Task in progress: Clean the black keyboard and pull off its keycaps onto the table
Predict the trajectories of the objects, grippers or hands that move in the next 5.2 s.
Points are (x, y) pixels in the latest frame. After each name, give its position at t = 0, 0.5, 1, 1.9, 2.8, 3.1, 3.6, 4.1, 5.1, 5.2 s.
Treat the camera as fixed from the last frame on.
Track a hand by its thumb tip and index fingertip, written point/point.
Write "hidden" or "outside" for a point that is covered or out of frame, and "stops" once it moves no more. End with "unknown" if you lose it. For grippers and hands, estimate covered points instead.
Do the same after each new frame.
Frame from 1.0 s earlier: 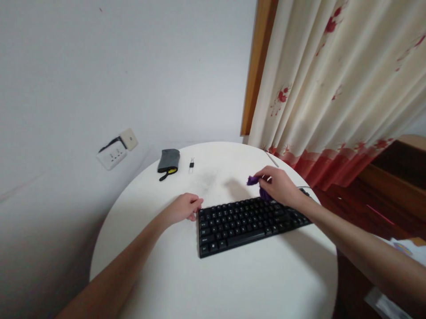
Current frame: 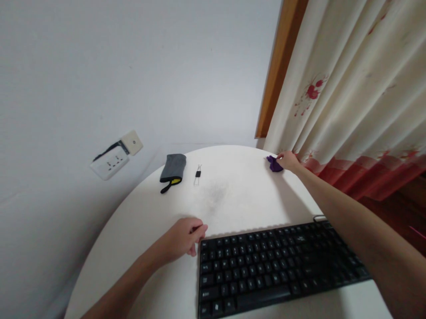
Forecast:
black keyboard: (285, 265) (285, 265) (285, 265) (285, 265) (285, 265) (285, 265) (301, 263) (323, 270) (324, 274) (324, 274)
black wire keycap puller: (198, 174) (198, 174) (198, 174) (198, 174) (246, 201) (253, 215) (255, 214) (253, 216) (234, 229) (234, 225)
left hand: (209, 228)/(200, 241) (208, 229)/(199, 243) (208, 226)/(204, 237) (196, 200)/(196, 186) (237, 228)/(236, 231) (235, 241)/(240, 232) (209, 256)/(213, 244) (226, 258)/(231, 246) (228, 262)/(227, 252) (229, 260)/(229, 250)
right hand: (278, 162)/(278, 160) (272, 164)/(271, 164) (262, 166)/(261, 162) (241, 247)/(239, 237) (255, 215)/(252, 228) (253, 218)/(252, 223) (253, 216)/(254, 222) (251, 221)/(252, 225) (231, 241)/(232, 251) (232, 237)/(234, 248)

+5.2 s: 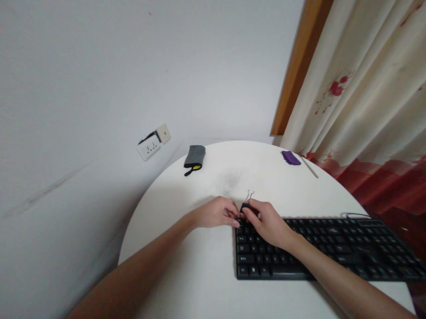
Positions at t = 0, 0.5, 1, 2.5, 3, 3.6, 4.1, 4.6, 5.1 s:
black wire keycap puller: (246, 206) (254, 199) (260, 197) (261, 200) (261, 200) (260, 200) (260, 204) (258, 207) (256, 211)
black keycap: hidden (243, 211) (253, 209) (225, 170) stops
left hand: (241, 229)/(241, 223) (245, 217)/(248, 210) (248, 212)/(253, 210) (225, 173)/(225, 168) (224, 173)/(225, 167) (224, 170)/(224, 165) (248, 200)/(253, 203) (246, 221)/(250, 218) (243, 229)/(249, 217)
right hand: (244, 210)/(246, 220) (253, 199)/(250, 208) (257, 198)/(256, 201) (258, 202)/(256, 210) (257, 202)/(256, 210) (258, 202)/(256, 208) (258, 207)/(257, 214) (258, 211)/(255, 217) (255, 215)/(253, 219)

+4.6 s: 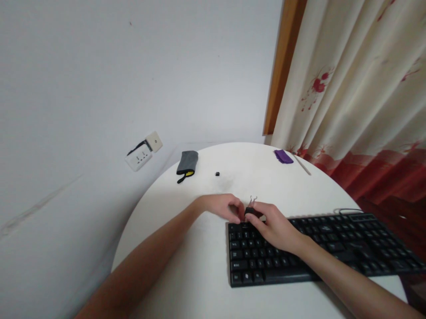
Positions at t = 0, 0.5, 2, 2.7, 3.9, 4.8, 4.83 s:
black wire keycap puller: (250, 210) (249, 215) (268, 191) stops
black keycap: hidden hidden (255, 200) (258, 204) (227, 174) stops
left hand: (239, 226)/(243, 222) (236, 234)/(243, 221) (258, 205)/(260, 197) (258, 207)/(261, 205) (228, 176)/(228, 174) (226, 176)/(226, 168) (225, 176)/(225, 167)
right hand: (248, 215)/(246, 221) (247, 219)/(245, 224) (263, 190)/(260, 196) (263, 192)/(261, 200) (262, 193)/(260, 203) stops

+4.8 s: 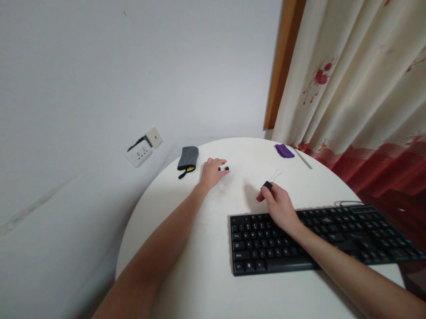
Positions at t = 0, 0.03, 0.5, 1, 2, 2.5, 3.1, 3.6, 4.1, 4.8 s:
black wire keycap puller: (268, 185) (267, 186) (267, 186) (266, 187) (266, 187) (265, 187) (257, 200) (255, 199) (269, 183) (272, 181)
left hand: (227, 171)/(227, 163) (226, 171)/(225, 163) (218, 172)/(217, 158) (217, 173)/(216, 157) (218, 173)/(218, 158) (214, 165)/(217, 161) (249, 217)/(250, 213) (253, 226)/(250, 216) (259, 199)/(262, 195) (262, 199)/(267, 198)
right hand: (263, 188)/(260, 197) (263, 188)/(260, 197) (263, 188)/(260, 198) (262, 189)/(259, 198) (261, 189)/(259, 198) (261, 190)/(259, 198) (256, 206)/(254, 214) (253, 204)/(250, 210) (265, 185)/(263, 193) (268, 183)/(266, 192)

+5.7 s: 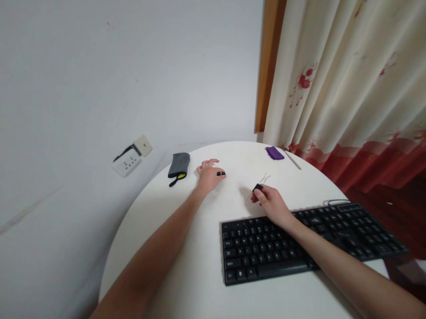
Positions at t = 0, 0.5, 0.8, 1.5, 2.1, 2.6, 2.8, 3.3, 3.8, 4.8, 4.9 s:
black wire keycap puller: (258, 188) (259, 188) (258, 189) (258, 188) (259, 189) (259, 189) (258, 189) (258, 189) (258, 189) (257, 215) (255, 213)
left hand: (225, 177)/(225, 174) (224, 178)/(224, 174) (224, 177)/(223, 172) (223, 177)/(222, 168) (222, 176)/(221, 166) (227, 175)/(224, 167) (226, 175)/(224, 166) (226, 175)/(224, 166) (235, 182)/(240, 180) (246, 232)/(249, 220) (247, 232)/(249, 220)
right hand: (256, 191)/(253, 199) (255, 191)/(253, 200) (255, 191)/(253, 199) (255, 191)/(253, 200) (255, 191)/(253, 200) (254, 192)/(253, 201) (255, 192)/(253, 200) (254, 192)/(253, 201) (253, 193)/(253, 201) (254, 221)/(255, 225) (253, 220)/(254, 224)

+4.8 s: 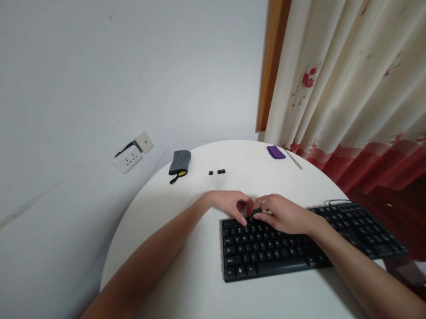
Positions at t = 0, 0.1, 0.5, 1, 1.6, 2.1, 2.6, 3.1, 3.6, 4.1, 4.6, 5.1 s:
black wire keycap puller: (257, 212) (255, 210) (252, 199) (267, 180) stops
black keycap: hidden hidden hidden (257, 192) (257, 191) (256, 191) (258, 189) (258, 189) (257, 190) (244, 174) (230, 172) (229, 171)
left hand: (246, 228)/(249, 217) (246, 228)/(249, 217) (251, 226)/(250, 217) (257, 197)/(260, 192) (256, 194)/(258, 190) (256, 193)/(261, 192) (256, 190)/(259, 188) (255, 190)/(259, 189) (255, 190)/(259, 189) (246, 177)/(245, 173) (231, 173)/(232, 173) (230, 173)/(231, 173)
right hand: (255, 218)/(255, 222) (254, 217)/(254, 221) (251, 205)/(249, 211) (264, 182)/(262, 190) (263, 183)/(261, 187) (263, 183)/(261, 187) (263, 181)/(261, 185) (263, 181)/(261, 184) (263, 182)/(262, 186) (265, 180)/(261, 189) stops

